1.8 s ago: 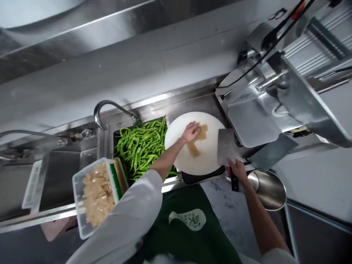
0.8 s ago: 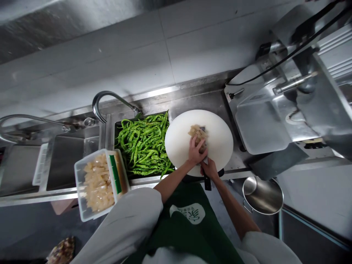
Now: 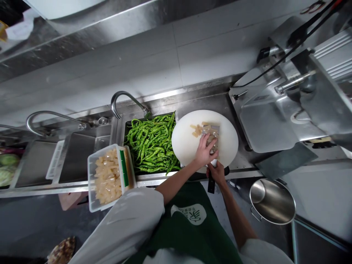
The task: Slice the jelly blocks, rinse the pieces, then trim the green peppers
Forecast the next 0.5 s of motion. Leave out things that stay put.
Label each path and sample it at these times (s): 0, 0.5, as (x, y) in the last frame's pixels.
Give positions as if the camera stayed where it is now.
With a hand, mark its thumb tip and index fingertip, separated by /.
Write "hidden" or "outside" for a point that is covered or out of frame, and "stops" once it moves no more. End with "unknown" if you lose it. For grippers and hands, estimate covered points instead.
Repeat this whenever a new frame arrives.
steel cleaver with black handle: (212, 146) (176, 155)
bunch of sliced jelly pieces: (208, 136) (171, 143)
left hand: (217, 151)/(217, 140) (180, 153)/(177, 142)
right hand: (206, 161)/(211, 166) (172, 168)/(180, 170)

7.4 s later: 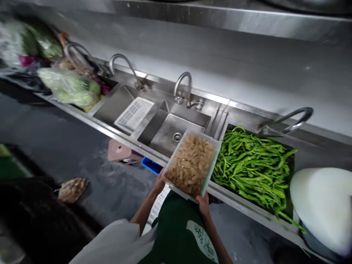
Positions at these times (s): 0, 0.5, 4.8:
clear plastic tub of jelly pieces: (191, 165) (157, 169) (151, 103)
left hand: (169, 179)/(170, 167) (136, 194)/(139, 183) (137, 112)/(136, 112)
right hand: (198, 198)/(197, 188) (169, 197)/(171, 181) unknown

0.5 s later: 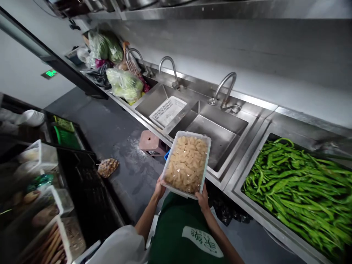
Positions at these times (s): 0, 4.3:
clear plastic tub of jelly pieces: (186, 164) (187, 101)
left hand: (166, 181)/(168, 172) (172, 108)/(172, 108)

